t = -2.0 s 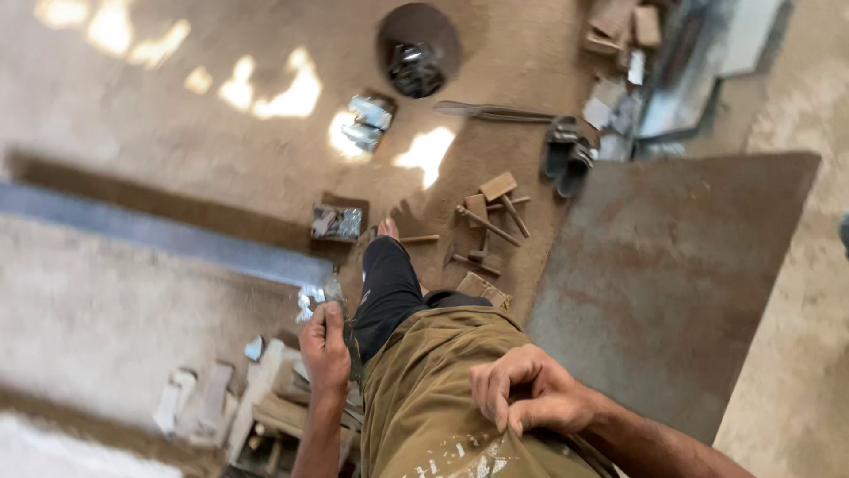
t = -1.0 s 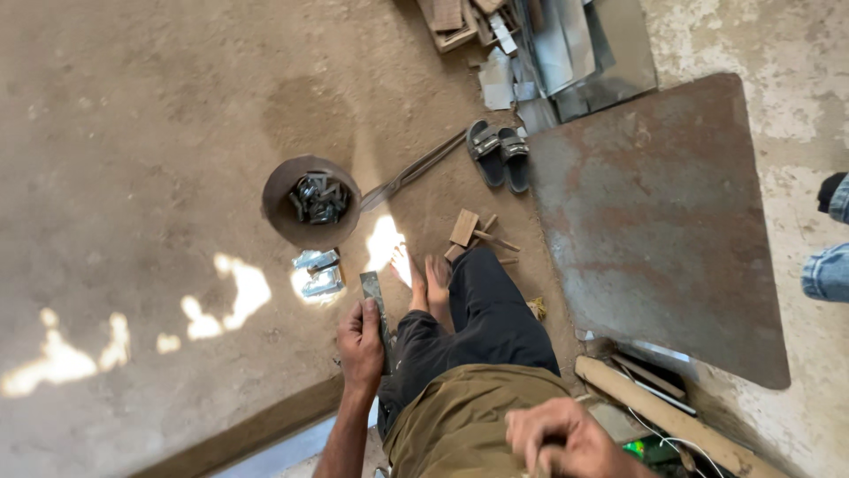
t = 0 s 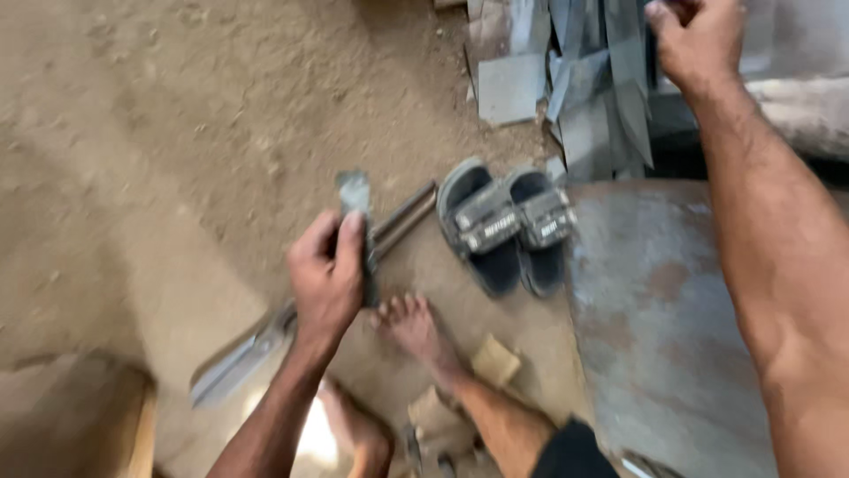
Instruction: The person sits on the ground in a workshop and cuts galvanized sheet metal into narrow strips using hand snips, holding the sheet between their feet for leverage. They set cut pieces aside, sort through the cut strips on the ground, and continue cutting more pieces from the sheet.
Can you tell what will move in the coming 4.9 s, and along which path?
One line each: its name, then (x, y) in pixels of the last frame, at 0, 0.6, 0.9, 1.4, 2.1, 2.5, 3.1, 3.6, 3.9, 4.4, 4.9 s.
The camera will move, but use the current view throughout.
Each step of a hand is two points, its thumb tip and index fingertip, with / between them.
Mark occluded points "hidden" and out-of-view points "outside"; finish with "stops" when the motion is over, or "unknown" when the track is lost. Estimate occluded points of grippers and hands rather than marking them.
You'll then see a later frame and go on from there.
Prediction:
small dark metal template strip: (357, 236) (397, 200) (401, 239) (260, 278) hidden hidden (325, 338) (309, 321) (292, 351) (274, 342) (274, 305)
large long-handled metal snips: (299, 305) (299, 305) (299, 305) (299, 305) (299, 305) (299, 305) (299, 305) (299, 305) (299, 305) (299, 305) (311, 274)
pair of long galvanized strips: hidden outside outside (390, 107) (92, 207) stops
long galvanized strip: hidden hidden hidden hidden hidden hidden outside outside outside (83, 205) (89, 180)
left hand: (357, 209)/(347, 246) (399, 171)/(397, 201) (400, 211)/(392, 237) (245, 263)/(266, 279) (361, 344)/(376, 331) (304, 343)/(323, 335) (319, 333)/(334, 332) (301, 314)/(312, 303) (280, 345)/(290, 336) (272, 355)/(270, 348) (252, 293)/(263, 289)
right hand: (660, 4)/(660, 6) outside (729, 64)/(722, 62) (338, 293)/(329, 281) (290, 330)/(281, 308) outside (407, 322)/(399, 298) (370, 327)/(356, 304) (411, 149)/(376, 88) (257, 277)/(267, 277) (406, 217)/(383, 189)

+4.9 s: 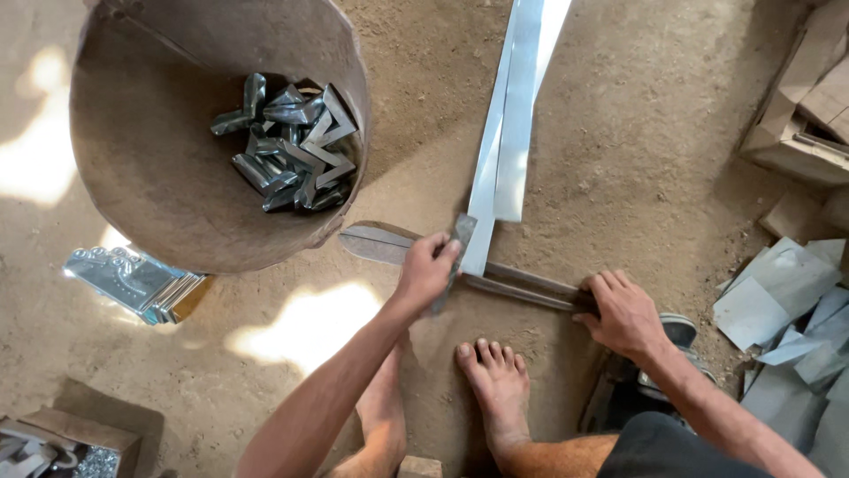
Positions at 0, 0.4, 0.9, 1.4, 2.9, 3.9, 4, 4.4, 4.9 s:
small dark metal template strip: (451, 262) (351, 217) (384, 239) (424, 266) (455, 279) (396, 286) (367, 283) (351, 274) (360, 301)
large long-handled metal snips: (484, 275) (426, 303) (437, 319) (437, 319) (437, 319) (425, 307) (431, 308) (453, 306) (475, 313)
long galvanized strip: (520, 100) (520, 100) (520, 100) (490, 169) (469, 226) (436, 201) (415, 203) (414, 183) (435, 186)
rusty bucket of metal brackets: (222, 130) (209, 136) (200, 88) (361, 139) stops
left hand: (457, 239)/(457, 247) (343, 224)/(340, 214) (338, 178)/(332, 174) (426, 245)/(426, 237) (450, 284)/(453, 244) (394, 285)/(404, 249) (362, 280)/(380, 251) (342, 272)/(355, 240) (353, 296)/(367, 270)
right hand: (576, 317)/(586, 284) (531, 416)/(537, 376) (496, 183)/(531, 154) (475, 268)/(468, 265) (443, 337)/(445, 297) (492, 377)/(497, 340) (521, 401)/(533, 359) (543, 403)/(573, 402) (588, 429)/(587, 415)

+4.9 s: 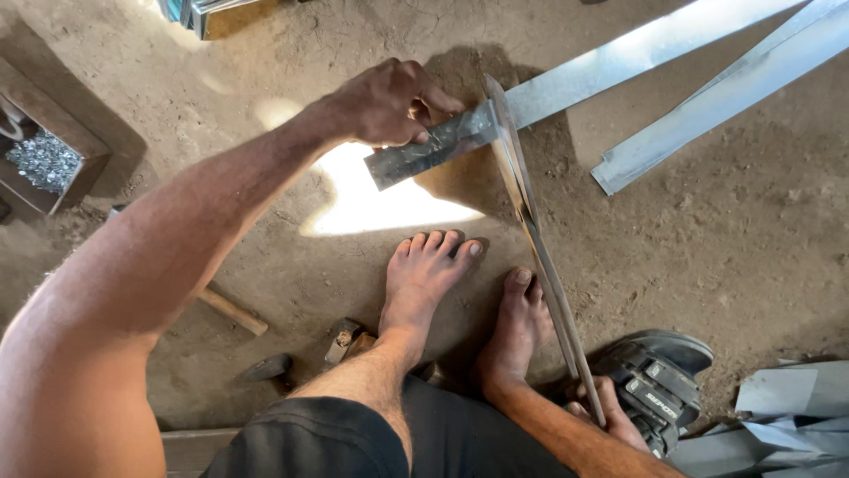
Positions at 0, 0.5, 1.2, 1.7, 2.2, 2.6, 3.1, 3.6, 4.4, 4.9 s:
small dark metal template strip: (430, 146) (433, 148) (308, 184) (281, 175) (297, 81) (305, 83) (318, 96) (330, 100) (341, 136) (361, 142)
large long-handled metal snips: (531, 232) (532, 232) (497, 192) (497, 163) (469, 202) (477, 189) (475, 186) (473, 191) (477, 206) (484, 207)
long galvanized strip: (617, 60) (608, 71) (643, 52) stops
short galvanized piece: hidden hidden (324, 181) (297, 168) (309, 75) (312, 76) (319, 88) (329, 89) (339, 128) (362, 133)
left hand: (427, 136)/(460, 114) (430, 137)/(459, 115) (297, 184)/(280, 132) (278, 185)/(247, 138) (284, 90)/(251, 58) (266, 78)/(260, 69) (296, 96)/(270, 68) (306, 91)/(288, 70) (331, 127)/(294, 96) (354, 144)/(316, 112)
right hand: (565, 391)/(567, 378) (568, 389)/(573, 363) (555, 331)/(579, 339) (563, 313)/(570, 309) (544, 323)/(562, 326) (566, 307)/(569, 303) (594, 338)/(556, 298) (573, 325)/(572, 291) (576, 323)/(579, 280) (571, 315)/(591, 320)

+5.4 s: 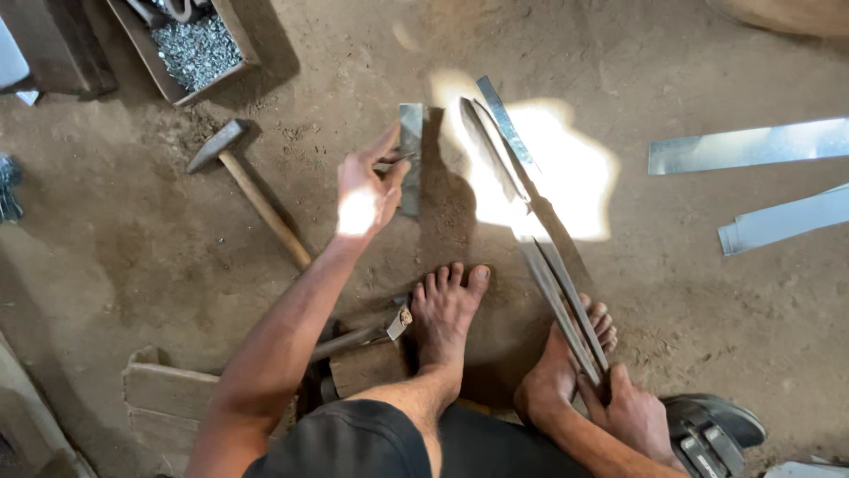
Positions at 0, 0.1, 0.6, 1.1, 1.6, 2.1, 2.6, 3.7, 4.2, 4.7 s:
small dark metal template strip: (410, 159) (401, 160) (393, 147) (643, 198) (655, 230) (693, 291) (688, 295) (455, 126) (440, 146) (459, 173)
large long-handled metal snips: (533, 239) (536, 244) (544, 235) (544, 235) (544, 235) (544, 235) (544, 235) (511, 231) (558, 271) (552, 261)
long galvanized strip: (749, 146) (749, 146) outside (750, 199) (779, 215) (793, 269) (798, 270) (622, 93) (601, 87) (624, 106)
left hand: (407, 160)/(396, 112) (394, 162)/(394, 121) (396, 173)/(382, 141) (649, 202)/(672, 177) (657, 228)/(679, 199) (700, 297)/(751, 248) (669, 302)/(710, 256) (442, 112)/(480, 99) (436, 141)/(464, 113) (449, 171)/(478, 142)
right hand: (580, 379)/(611, 385) (584, 373)/(614, 370) (677, 171)/(678, 134) (621, 254)/(612, 252) (625, 254)/(624, 256) (616, 322)/(660, 307) (621, 326)/(650, 321) (587, 373)/(615, 357) (618, 406)/(603, 399) (603, 411)/(612, 399)

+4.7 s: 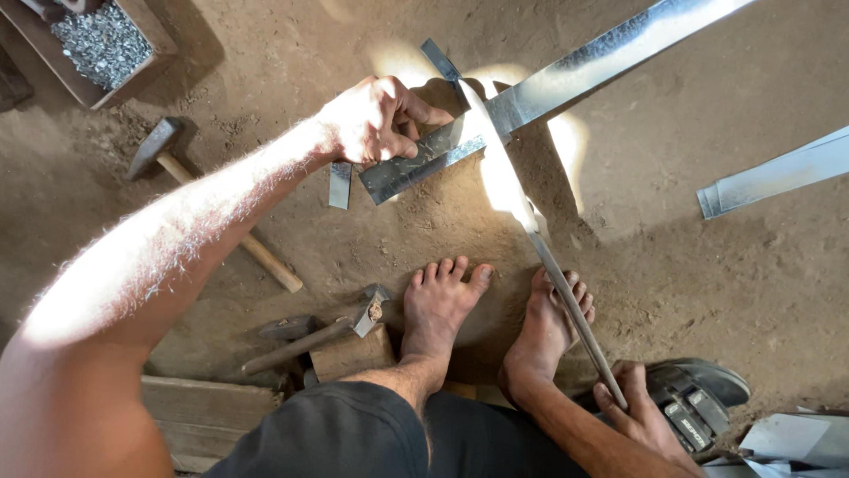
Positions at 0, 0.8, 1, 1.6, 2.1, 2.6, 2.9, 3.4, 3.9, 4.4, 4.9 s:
small dark metal template strip: (422, 154) (407, 55) (432, 72) (432, 73) (431, 75) (468, 136) (430, 149) (348, 133) (388, 141) (573, 134) (552, 122)
large long-handled metal snips: (535, 236) (538, 214) (540, 214) (541, 218) (535, 222) (540, 224) (528, 216) (512, 226) stops
long galvanized strip: (590, 66) (630, 32) (630, 32) (630, 32) (630, 32) (630, 32) (630, 32) (655, 34) (673, 61) (670, 88) (693, 110)
short galvanized piece: hidden (424, 44) (447, 61) (449, 62) (446, 64) (478, 129) (427, 121) (357, 124) (356, 110) (338, 167) (338, 167)
left hand: (411, 153)/(440, 117) (414, 51)/(356, 4) (433, 74)/(386, 14) (435, 74)/(390, 17) (435, 70)/(386, 14) (470, 137)/(473, 120) (438, 148)/(420, 96) (358, 171)/(335, 126) (378, 149)/(374, 133) (579, 132)/(583, 120) (565, 120)/(566, 108)
right hand: (593, 385)/(602, 371) (587, 373)/(585, 346) (593, 377)/(585, 345) (595, 372)/(598, 339) (579, 342)/(596, 353) (583, 358)/(593, 348) (568, 350)/(595, 354) (546, 106)/(496, 74) (542, 109)/(532, 79) (589, 116)/(653, 89) (650, 143)/(646, 145)

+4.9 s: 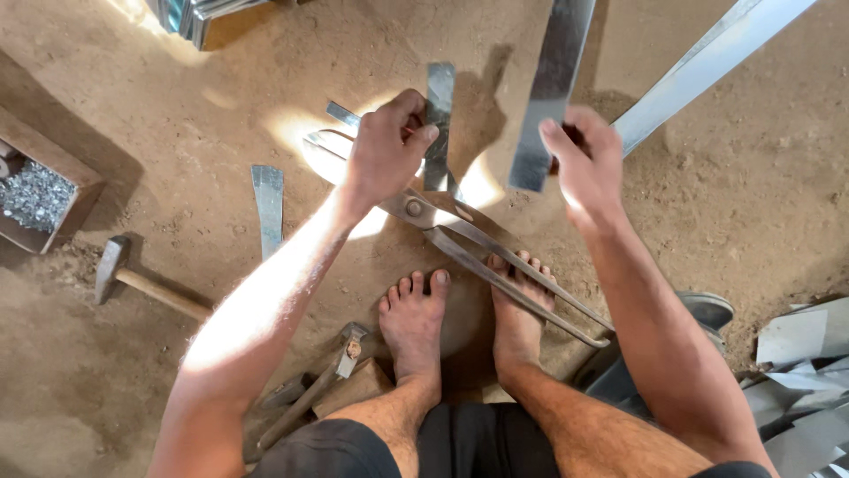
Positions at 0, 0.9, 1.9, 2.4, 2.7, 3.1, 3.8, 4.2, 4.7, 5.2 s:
small dark metal template strip: (438, 126) (540, 191) (312, 164) (344, 191) (343, 190) (298, 138) (317, 116) (332, 117) (342, 117) (378, 165)
large long-handled metal snips: (442, 226) (442, 226) (486, 226) (488, 224) (486, 222) (487, 220) (491, 213) (491, 207) (484, 206) (490, 215)
long galvanized strip: (557, 73) (566, 109) (418, 54) (461, 64) (449, 69) (474, 35) stops
short galvanized piece: hidden hidden hidden hidden hidden (315, 134) (331, 105) (343, 104) (352, 103) (385, 155)
left hand: (447, 121)/(445, 111) (534, 204)/(534, 140) (306, 171)/(325, 121) (330, 198)/(352, 149) (330, 199)/(351, 153) (297, 149)/(270, 92) (325, 131)/(269, 96) (338, 128)/(284, 92) (347, 133)/(299, 98) (384, 164)/(383, 153)
right hand: (532, 114)/(531, 117) (518, 259)/(534, 226) (570, 344)/(567, 318) (569, 327)/(569, 299) (564, 320)/(570, 308) (558, 313)/(567, 294) (567, 318)/(563, 306) (570, 314)/(575, 305) (553, 293)/(571, 297) (559, 307)/(569, 299)

